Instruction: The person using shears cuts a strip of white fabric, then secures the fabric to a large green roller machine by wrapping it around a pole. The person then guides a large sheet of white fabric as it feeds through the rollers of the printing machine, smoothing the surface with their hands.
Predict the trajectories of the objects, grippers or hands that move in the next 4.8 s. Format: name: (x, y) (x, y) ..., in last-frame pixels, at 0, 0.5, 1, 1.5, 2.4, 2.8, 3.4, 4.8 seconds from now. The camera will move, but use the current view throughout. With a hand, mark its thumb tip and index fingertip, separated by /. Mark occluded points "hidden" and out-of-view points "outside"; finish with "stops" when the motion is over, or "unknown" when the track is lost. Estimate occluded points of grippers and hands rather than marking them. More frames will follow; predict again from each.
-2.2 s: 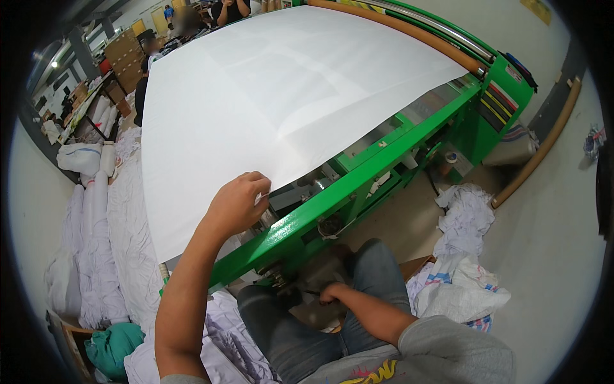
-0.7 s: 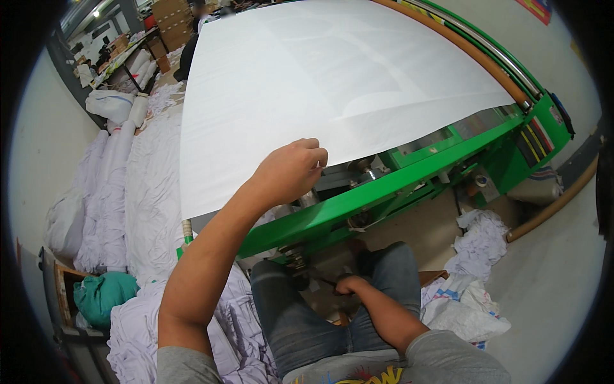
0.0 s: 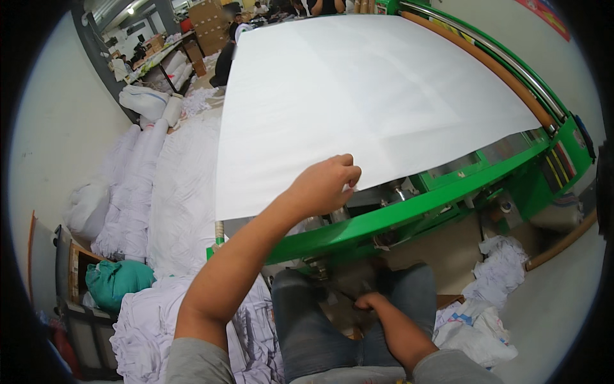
left hand: (350, 190)/(348, 185) (342, 199)/(356, 168) (344, 207)/(359, 178) (345, 211)/(359, 180) (343, 214)/(360, 183) (343, 215)/(361, 183) stops

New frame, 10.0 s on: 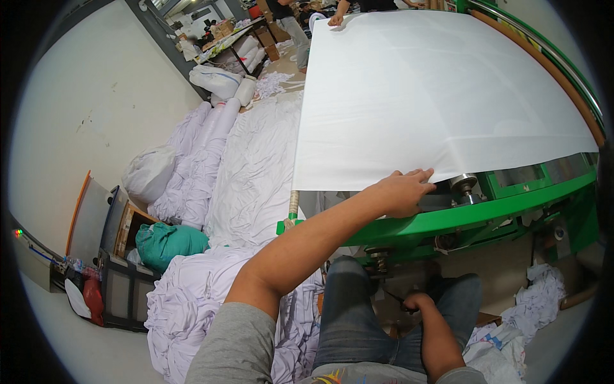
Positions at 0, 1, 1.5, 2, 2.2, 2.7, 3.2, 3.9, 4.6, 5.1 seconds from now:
left hand: (416, 210)/(431, 184) (432, 193)/(431, 186) (430, 193)/(436, 182) (431, 193)/(438, 182) (431, 190)/(437, 182) (425, 182)/(434, 178) (434, 179)/(436, 181) (428, 175)/(441, 166) (411, 180)/(418, 169) (418, 179)/(417, 177)

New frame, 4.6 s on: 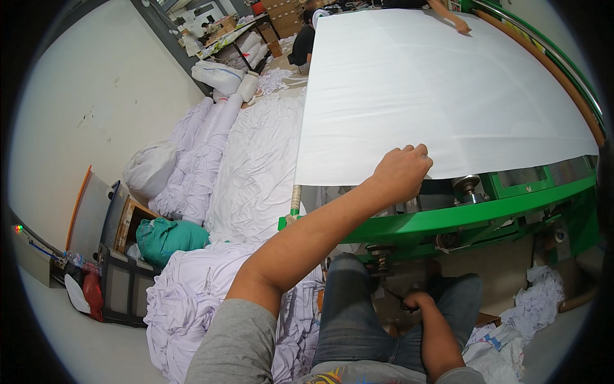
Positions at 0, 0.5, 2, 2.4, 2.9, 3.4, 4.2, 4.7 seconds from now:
left hand: (413, 178)/(420, 167) (419, 177)/(419, 175) (431, 183)/(430, 183) (403, 176)/(405, 168) (412, 187)/(410, 186) (410, 192)/(406, 189) (411, 178)/(413, 173) (415, 179)/(412, 178)

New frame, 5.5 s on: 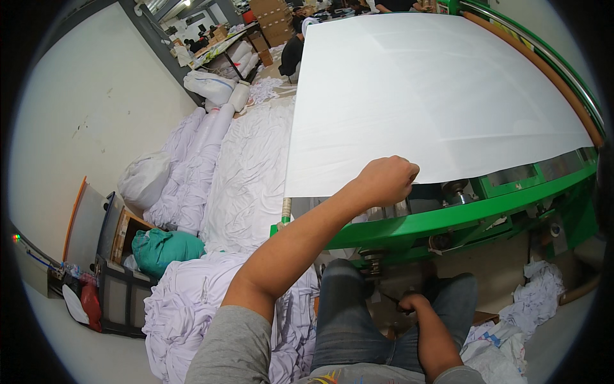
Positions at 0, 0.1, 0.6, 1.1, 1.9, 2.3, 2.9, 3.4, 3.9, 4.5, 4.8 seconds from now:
large white fabric sheet: (422, 97) (421, 97) (422, 96) (425, 98) (431, 82) (444, 78) (428, 85) (441, 84) (439, 79) (425, 86) (424, 85)
left hand: (407, 183)/(403, 182) (408, 183)/(404, 182) (416, 188)/(411, 185) (395, 189)/(412, 157) (333, 75)/(355, 62) (389, 197)/(416, 164) (385, 180)/(386, 179) (387, 191)/(401, 155) (394, 155)/(400, 149) (385, 199)/(396, 172) (381, 196)/(394, 171)

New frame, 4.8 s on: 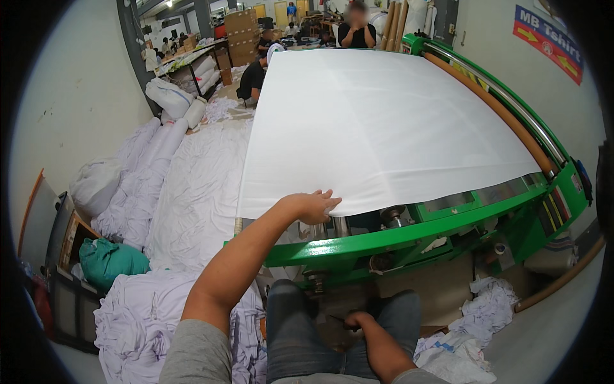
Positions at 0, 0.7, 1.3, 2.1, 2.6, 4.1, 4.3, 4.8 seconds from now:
large white fabric sheet: (374, 123) (375, 123) (375, 124) (370, 124) (368, 125) stops

